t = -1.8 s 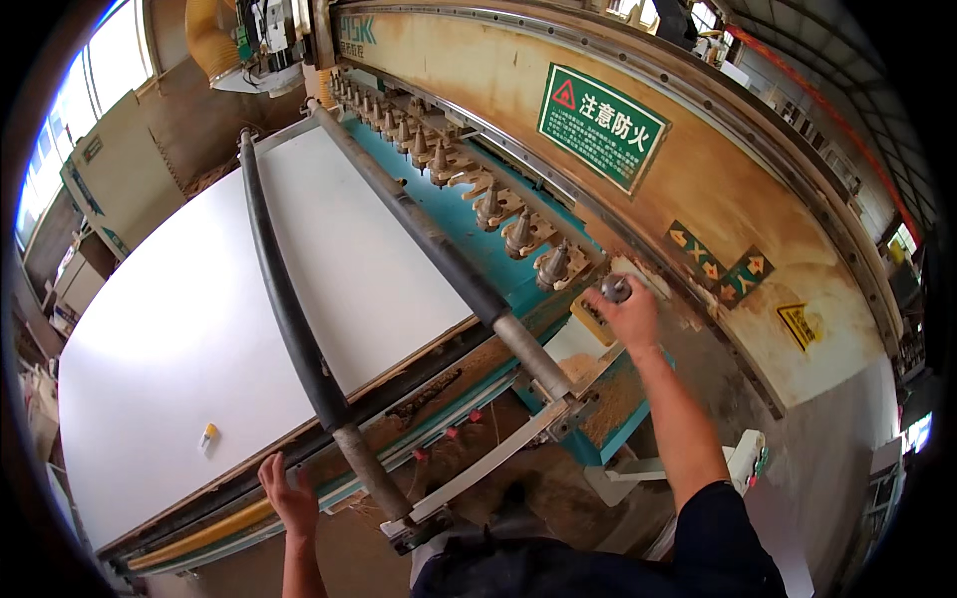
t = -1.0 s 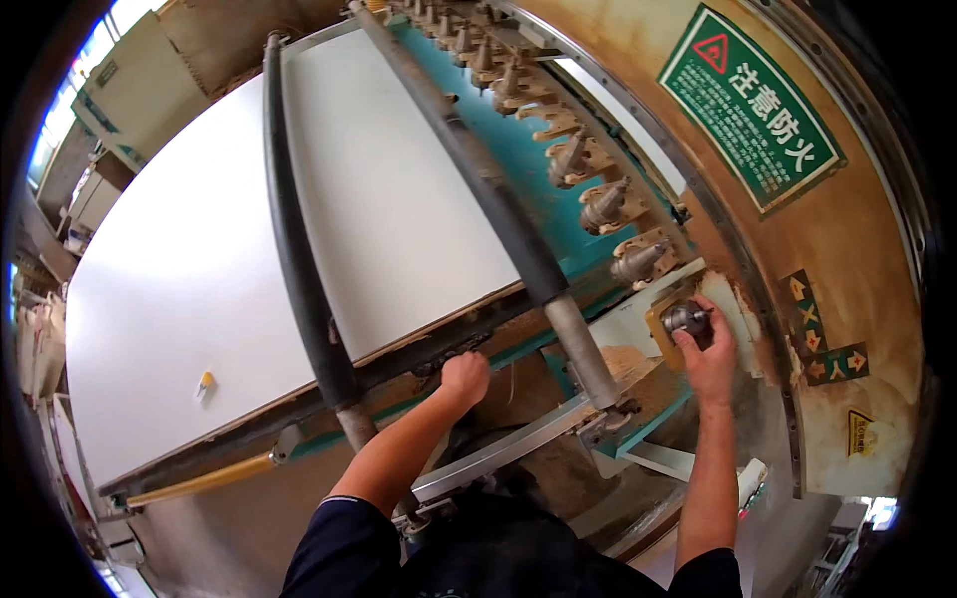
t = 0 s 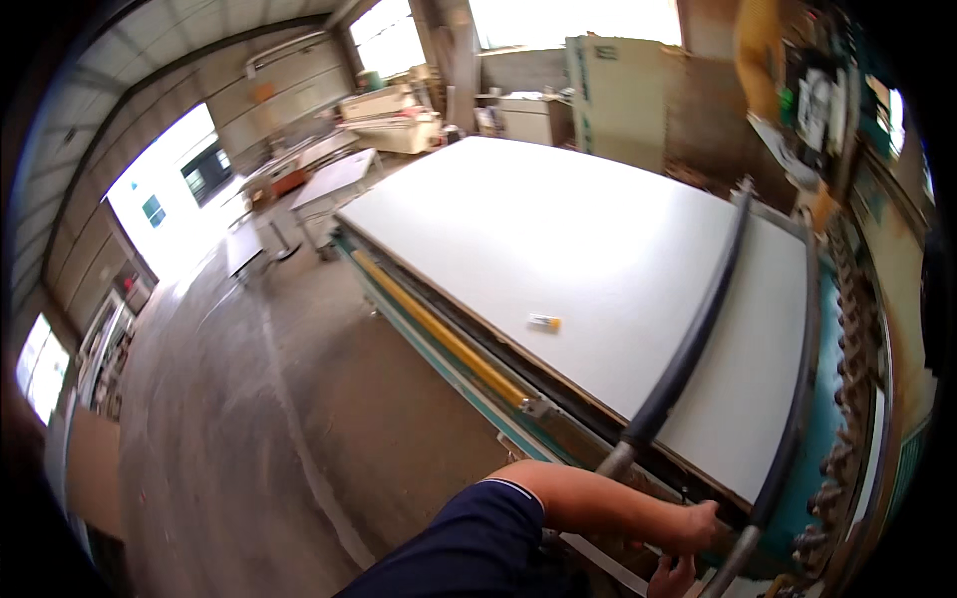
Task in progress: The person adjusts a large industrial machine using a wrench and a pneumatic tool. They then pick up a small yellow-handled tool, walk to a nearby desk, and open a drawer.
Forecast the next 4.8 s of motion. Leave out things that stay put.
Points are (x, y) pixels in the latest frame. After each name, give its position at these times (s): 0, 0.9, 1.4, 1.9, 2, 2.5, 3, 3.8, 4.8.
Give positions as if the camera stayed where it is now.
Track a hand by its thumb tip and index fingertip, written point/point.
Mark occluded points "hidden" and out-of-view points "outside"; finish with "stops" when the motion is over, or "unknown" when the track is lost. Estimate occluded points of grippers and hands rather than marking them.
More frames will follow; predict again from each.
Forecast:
black collet wrench: (676, 513) (759, 562) (786, 542) (770, 554) (766, 554) (780, 540) (795, 528) (769, 584) (745, 497)
round metal collet nut: (788, 593) (787, 592) (794, 586) (785, 593) (785, 592) (793, 580) (804, 568) (796, 587) hidden
left hand: (680, 548)/(689, 540) (721, 552)/(738, 539) (775, 516)/(783, 513) (751, 527)/(760, 518) (748, 527)/(755, 517) (759, 511)/(759, 502) (755, 509)/(759, 501) (712, 595)/(749, 556) (710, 528)/(693, 538)
right hand: (660, 555)/(681, 541) (769, 556)/(766, 544) (794, 547)/(795, 533) (784, 542)/(781, 533) (784, 541)/(772, 541) (799, 526)/(782, 534) (795, 523)/(777, 534) (777, 568)/(754, 586) (781, 563)/(789, 558)

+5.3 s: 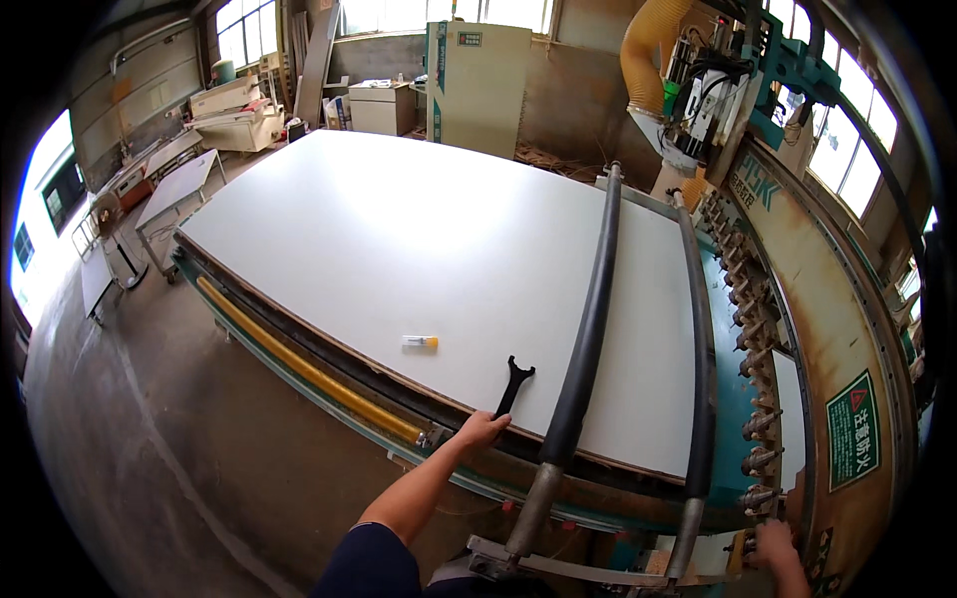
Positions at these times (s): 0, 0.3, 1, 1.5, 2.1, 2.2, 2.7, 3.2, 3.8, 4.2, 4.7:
black collet wrench: (510, 392) (510, 402) (496, 380) (707, 531) (717, 545) (717, 547) (725, 572) (739, 583) (612, 440) (601, 433) (606, 434)
left hand: (510, 413)/(497, 432) (509, 428)/(495, 453) (490, 420)/(482, 439) (681, 525)/(656, 534) (707, 540)/(692, 558) (705, 543)/(689, 560) outside outside (618, 466)/(616, 473) (602, 476)/(582, 463) (606, 498)/(594, 466)
right hand: (743, 553)/(760, 538) (748, 552)/(762, 533) (700, 536)/(711, 515) (726, 532)/(710, 537) (738, 541)/(727, 543) (736, 540)/(726, 538) (724, 560)/(713, 579) (752, 583)/(734, 578) (745, 546)/(754, 529) (743, 541)/(755, 527) (746, 559)/(756, 536)

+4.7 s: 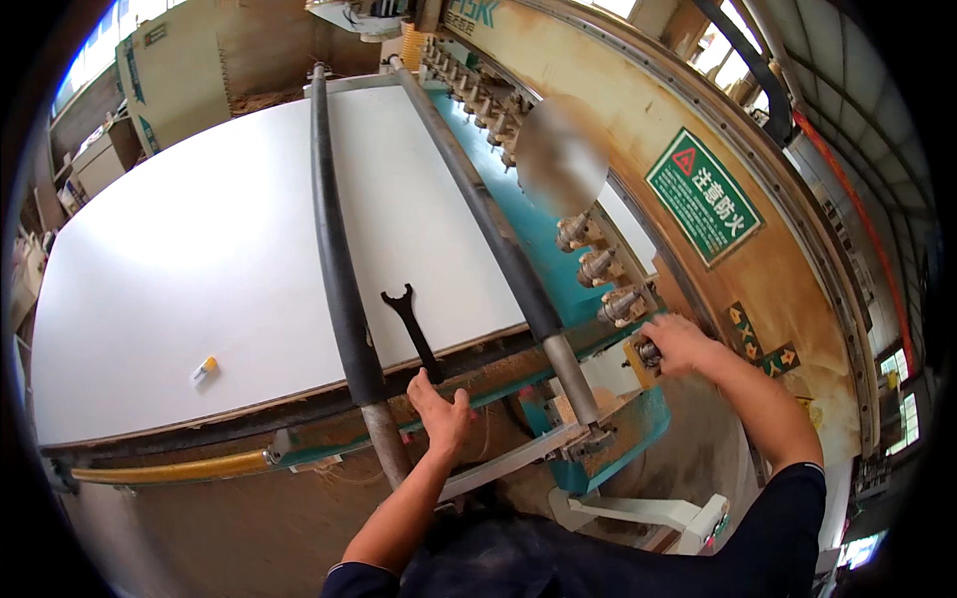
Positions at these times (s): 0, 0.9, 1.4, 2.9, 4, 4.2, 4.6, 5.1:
round metal collet nut: (649, 351) (646, 351) (646, 343) hidden outside (208, 580) outside outside
small metal router bit: hidden hidden hidden (386, 566) (275, 366) (251, 379) stops
left hand: (458, 392)/(422, 370) (482, 410)/(476, 385) (485, 410)/(478, 388) (315, 594)/(321, 586) (217, 589)/(224, 588) (193, 570)/(201, 570) outside (159, 588)/(163, 591)
right hand: (656, 364)/(649, 335) (649, 360)/(649, 339) (653, 355)/(650, 330) (400, 562)/(404, 561) (278, 372)/(275, 349) (227, 392)/(220, 372) (149, 519)/(142, 513) (208, 582)/(211, 572)

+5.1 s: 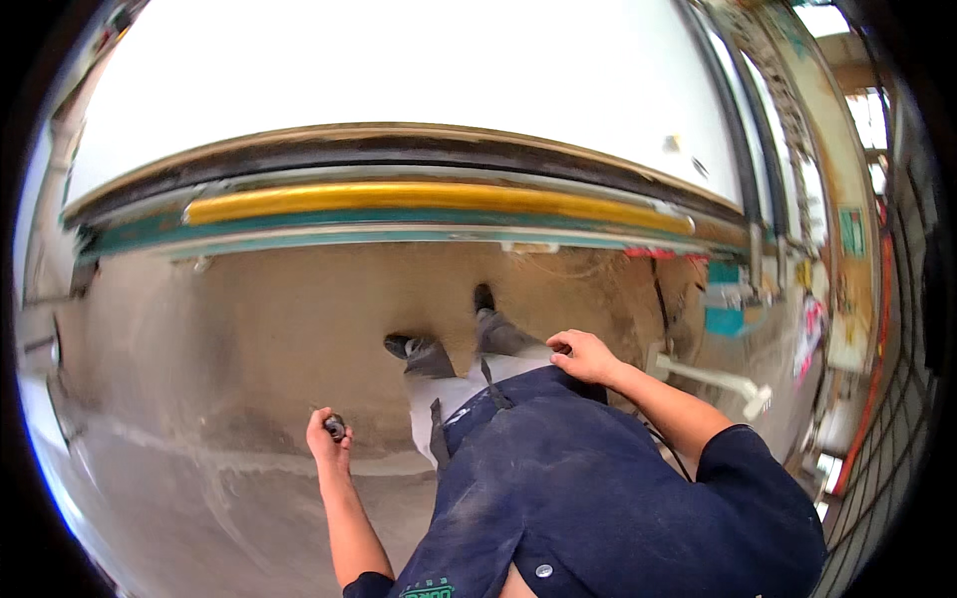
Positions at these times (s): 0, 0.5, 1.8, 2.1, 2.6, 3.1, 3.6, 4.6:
round metal collet nut: (335, 428) (416, 409) (697, 366) hidden hidden hidden hidden hidden
air blow gun with hose: hidden (682, 311) (682, 311) (682, 311) (682, 311) (684, 322) (738, 375) (634, 523)
left hand: (325, 407)/(329, 411) (412, 385)/(415, 387) (699, 370)/(695, 367) (687, 366)/(680, 363) (713, 437)/(706, 430) (705, 445)/(696, 441) (706, 436)/(697, 427) (681, 477)/(669, 473)
right hand: (549, 359)/(545, 345) (568, 416)/(566, 400) (634, 459)/(629, 460) (669, 437)/(666, 433) (664, 380)/(662, 376) (669, 387)/(667, 383) (782, 379)/(781, 375) (705, 470)/(697, 469)

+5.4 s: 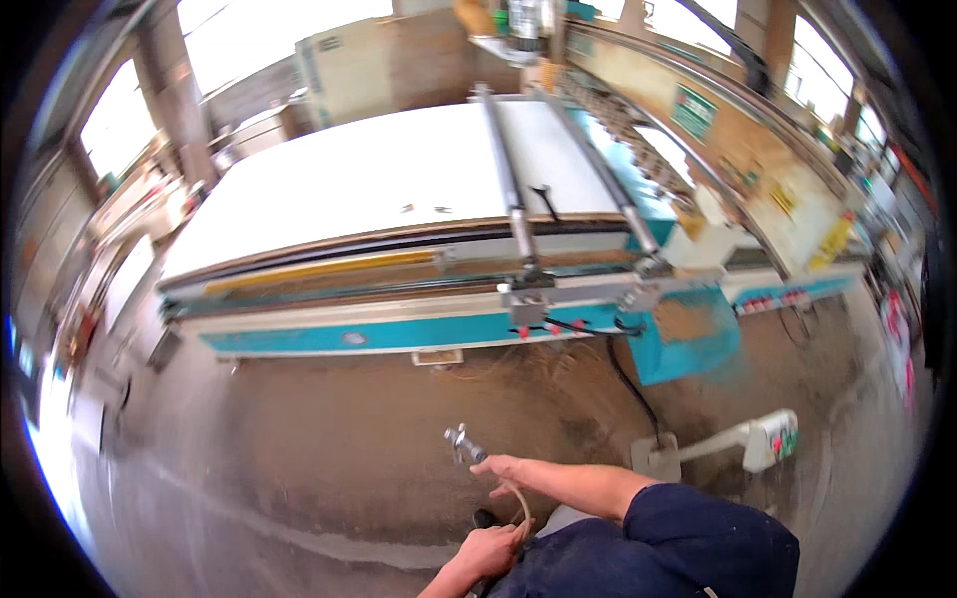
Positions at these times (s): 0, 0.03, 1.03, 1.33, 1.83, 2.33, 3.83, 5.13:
round metal collet nut: hidden hidden hidden (502, 393) (517, 273) (544, 239) (558, 231) (520, 257)
air blow gun with hose: (464, 446) (473, 434) (676, 306) (689, 298) (604, 383) (625, 364) (606, 362) (615, 357)
left hand: (516, 548)/(530, 522) (517, 548)/(534, 523) (568, 432)/(565, 412) (502, 369)/(506, 372) (507, 260)/(514, 261) (558, 241)/(539, 217) (546, 213)/(550, 221) (507, 240)/(517, 246)
right hand: (472, 474)/(480, 472) (478, 463)/(482, 466) (690, 267)/(686, 279) (691, 268)/(690, 274) (619, 378)/(619, 368) (631, 353)/(630, 349) (635, 348)/(634, 345) (621, 355)/(620, 356)

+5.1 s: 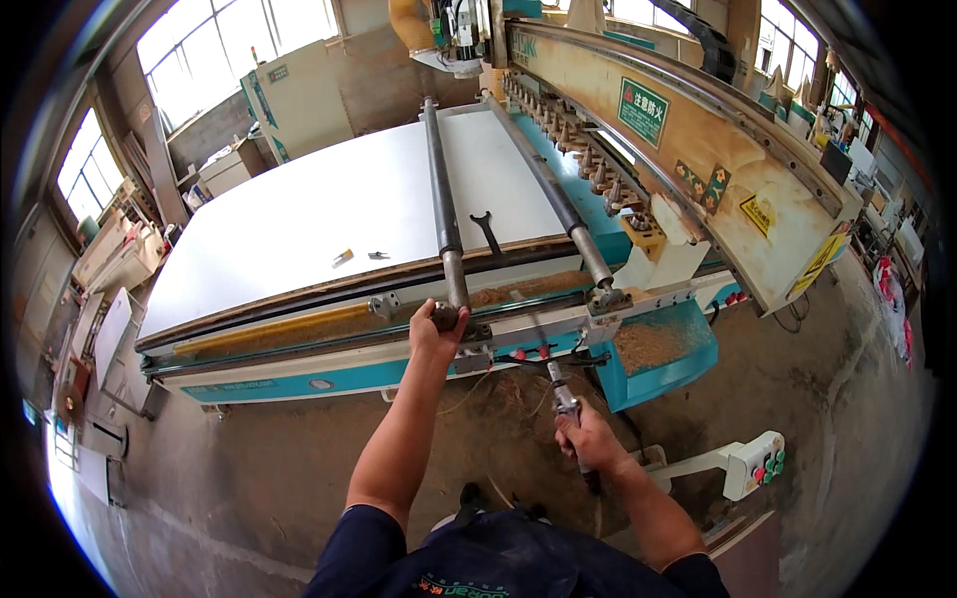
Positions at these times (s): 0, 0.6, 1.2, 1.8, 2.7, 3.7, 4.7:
round metal collet nut: (444, 315) (453, 292) (442, 313) (464, 315) (461, 312) (440, 389) (402, 318)
air blow gun with hose: (567, 404) (580, 406) (582, 408) (563, 414) (560, 408) (687, 302) (533, 406)
left hand: (428, 299)/(440, 304) (453, 296)/(448, 264) (425, 285)/(439, 269) (454, 300)/(458, 290) (452, 296)/(451, 288) (424, 375)/(429, 373) (403, 294)/(404, 304)
right hand: (551, 428)/(554, 424) (569, 430)/(571, 425) (568, 438)/(573, 433) (558, 434)/(564, 426) (552, 433)/(558, 425) (662, 306)/(664, 314) (533, 423)/(540, 419)

